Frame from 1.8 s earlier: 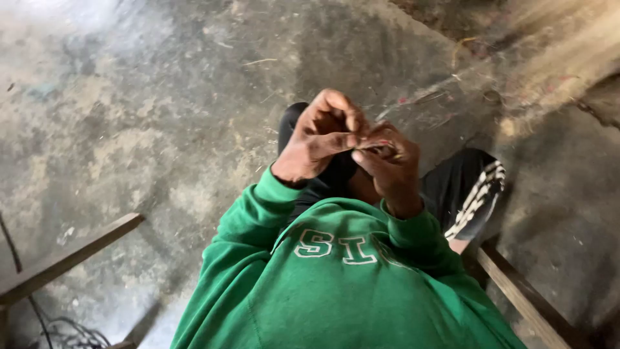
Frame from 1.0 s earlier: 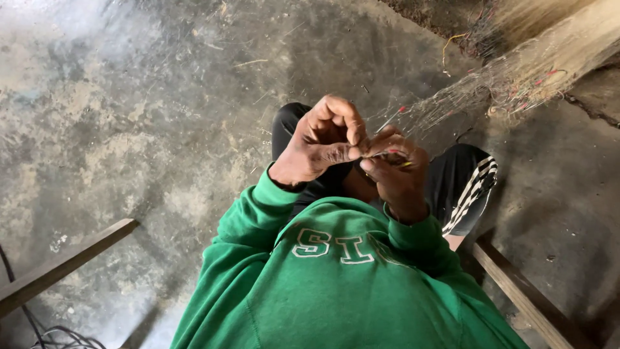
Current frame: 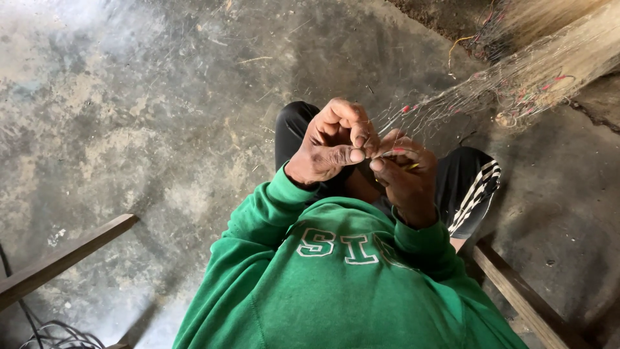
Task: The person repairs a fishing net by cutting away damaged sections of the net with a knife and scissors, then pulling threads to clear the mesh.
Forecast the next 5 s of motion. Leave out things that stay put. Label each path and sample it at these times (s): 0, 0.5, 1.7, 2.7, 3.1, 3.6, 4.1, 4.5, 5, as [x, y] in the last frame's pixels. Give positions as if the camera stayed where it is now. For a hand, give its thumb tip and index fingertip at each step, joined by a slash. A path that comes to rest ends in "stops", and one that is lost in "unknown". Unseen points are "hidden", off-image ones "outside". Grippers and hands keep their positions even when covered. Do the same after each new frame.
translucent fishing net with metal rings: [509, 81] [516, 79] [514, 80] [520, 80] [522, 81] [522, 83] [519, 82] [518, 82] [525, 80]
yellow netting needle: [414, 167] [437, 175] [401, 166] [389, 163] [382, 164] [373, 164] [378, 165] [364, 178] [440, 167]
left hand: [363, 156]/[360, 118] [365, 163]/[360, 118] [361, 163]/[358, 121] [367, 167]/[370, 117] [370, 164]/[372, 116] [374, 160]/[379, 114] [370, 167]/[378, 113] [371, 161]/[377, 112] [370, 158]/[379, 103]
right hand: [372, 161]/[377, 158] [405, 163]/[407, 152] [405, 156]/[398, 151] [384, 164]/[386, 153] [367, 148]/[367, 162] [382, 160]/[370, 160] [387, 170]/[384, 162] [374, 166]/[365, 160] [437, 160]/[437, 162]

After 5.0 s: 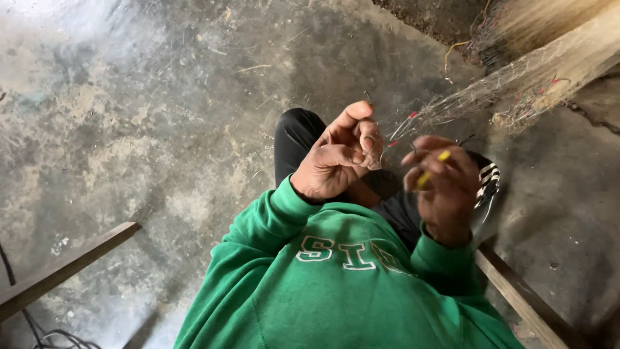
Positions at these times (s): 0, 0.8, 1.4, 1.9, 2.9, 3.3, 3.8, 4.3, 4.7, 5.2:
translucent fishing net with metal rings: [510, 82] [531, 93] [539, 85] [520, 78] [509, 81] [506, 82] [513, 78] [504, 80] [509, 80] [496, 83]
yellow netting needle: [433, 169] [444, 184] [455, 193] [430, 169] [538, 280] [556, 260] [433, 192] [438, 199] [447, 196] [479, 184]
left hand: [363, 161]/[370, 107] [393, 142]/[398, 154] [408, 144]/[404, 163] [368, 128]/[373, 132] [364, 131]/[370, 143] [365, 139]/[372, 145] [363, 139]/[365, 144] [359, 129]/[364, 134] [367, 132]/[367, 135] [346, 155]/[343, 152]
right hand: [430, 161]/[430, 164] [420, 176]/[415, 167] [431, 177]/[421, 173] [403, 159]/[401, 154] [498, 263]/[485, 256] [570, 266]/[554, 249] [416, 191]/[407, 179] [418, 200]/[401, 188] [442, 206]/[409, 199] [473, 196]/[441, 193]

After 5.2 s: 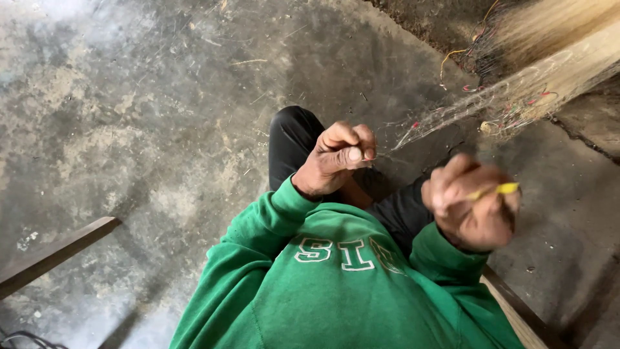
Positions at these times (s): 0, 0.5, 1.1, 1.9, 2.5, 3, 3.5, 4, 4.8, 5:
translucent fishing net with metal rings: [512, 93] [515, 94] [537, 97] [510, 88] [498, 88] [501, 89] [502, 87] [506, 84] [511, 89] [506, 90]
yellow netting needle: [494, 191] [383, 255] [350, 222] [383, 228] [394, 228] [342, 237] [398, 215] [385, 216] [310, 307] [325, 289]
left hand: [358, 156]/[353, 153] [369, 144]/[372, 143] [409, 145]/[401, 161] [364, 129]/[367, 137] [357, 135]/[353, 132] [371, 171]/[359, 152] [346, 151]/[353, 123] [313, 143]/[343, 118] [368, 168]/[356, 147] [338, 152]/[348, 134]
right hand: [489, 203]/[455, 198] [376, 247]/[364, 248] [350, 230]/[345, 221] [375, 240]/[364, 223] [387, 244]/[370, 225] [341, 244]/[333, 229] [389, 223]/[378, 209] [395, 212]/[384, 216] [316, 304]/[309, 288] [333, 284]/[330, 277]

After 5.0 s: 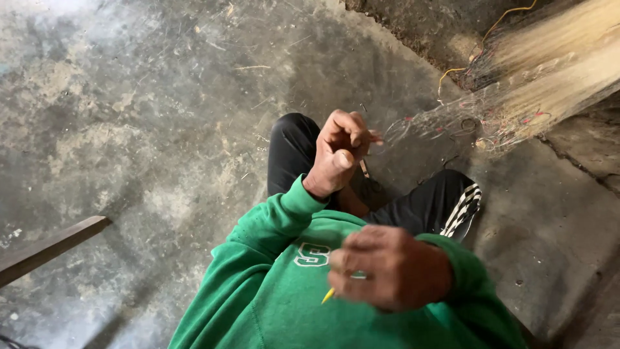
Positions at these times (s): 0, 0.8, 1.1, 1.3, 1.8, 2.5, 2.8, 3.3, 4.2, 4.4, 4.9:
translucent fishing net with metal rings: [510, 107] [512, 107] [510, 109] [511, 108] [507, 108] [538, 105] [532, 98] [484, 106] [496, 106] stops
yellow netting needle: [330, 293] [365, 196] [377, 163] [375, 165] [489, 177] [437, 123] [456, 114] [350, 210] [381, 159] stops
left hand: [347, 158]/[355, 141] [370, 205]/[357, 158] [368, 200]/[356, 158] [351, 149]/[356, 149] [354, 149]/[354, 130] [339, 137]/[337, 115] [351, 151]/[345, 129] [359, 165]/[344, 146] [360, 183]/[347, 159] [360, 184]/[350, 162] [360, 187]/[350, 164]
right hand: [338, 288]/[334, 282] [392, 161]/[376, 150] [381, 157]/[374, 153] [373, 164]/[375, 156] [476, 169]/[478, 169] [398, 135]/[392, 139] [417, 124]/[405, 126] [328, 209]/[328, 182] [386, 159]/[387, 160] stops

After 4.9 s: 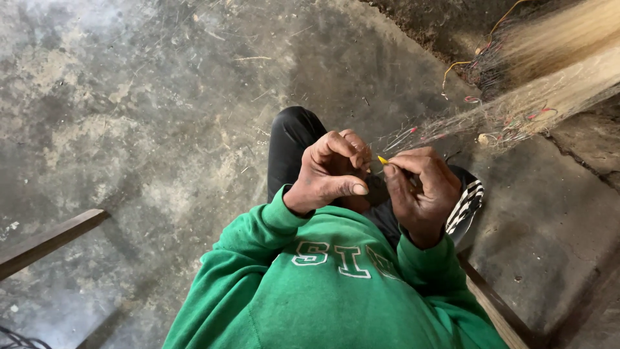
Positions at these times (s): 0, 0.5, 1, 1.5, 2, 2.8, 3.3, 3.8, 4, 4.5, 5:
translucent fishing net with metal rings: [512, 106] [513, 108] [511, 108] [515, 106] [517, 106] [526, 108] [532, 111] [522, 111] [516, 110] [521, 113] [543, 113]
yellow netting needle: [385, 162] [384, 163] [382, 163] [377, 155] [381, 154] [349, 190] [319, 221] [302, 252] [301, 254] [293, 251] [449, 201]
left hand: [365, 188]/[355, 164] [367, 191]/[357, 169] [362, 160]/[363, 162] [365, 137]/[371, 147] [368, 147]/[373, 144] [365, 146]/[370, 122] [392, 152]/[383, 131] [380, 144]/[371, 133] [371, 141]/[367, 130] [386, 154]/[375, 136] [419, 151]/[413, 161]
right hand: [389, 159]/[392, 163] [387, 164]/[393, 166] [379, 163]/[386, 162] [376, 158]/[386, 145] [382, 154]/[392, 139] [335, 195]/[333, 195] [312, 226]/[310, 228] [300, 253]/[294, 262] [296, 255]/[292, 266] [297, 251]/[280, 263] [425, 187]/[427, 184]

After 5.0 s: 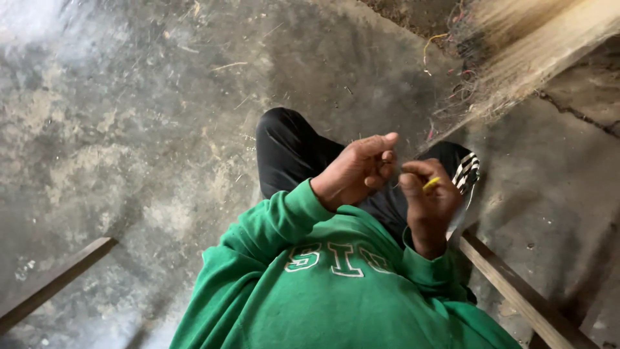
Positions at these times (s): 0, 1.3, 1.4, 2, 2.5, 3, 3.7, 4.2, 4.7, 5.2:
translucent fishing net with metal rings: [513, 78] [485, 80] [484, 79] [494, 78] [496, 78] [502, 79] [478, 76] stops
yellow netting needle: [431, 183] [408, 170] [407, 167] [371, 181] hidden hidden hidden hidden hidden [448, 212]
left hand: [394, 136]/[390, 147] [349, 131]/[351, 133] [347, 133]/[348, 134] [385, 147]/[376, 134] [369, 139]/[360, 134] [378, 141]/[380, 133] [343, 123]/[355, 133] [339, 122]/[348, 133] [332, 121]/[340, 128] [330, 125]/[328, 130]
right hand: [404, 173]/[407, 168] [378, 154]/[380, 160] [377, 153]/[381, 159] [382, 156]/[391, 157] [389, 158]/[385, 147] [375, 150]/[374, 155] [395, 158]/[393, 150] [352, 148]/[351, 144] [345, 157]/[339, 150] [523, 218]/[500, 227]

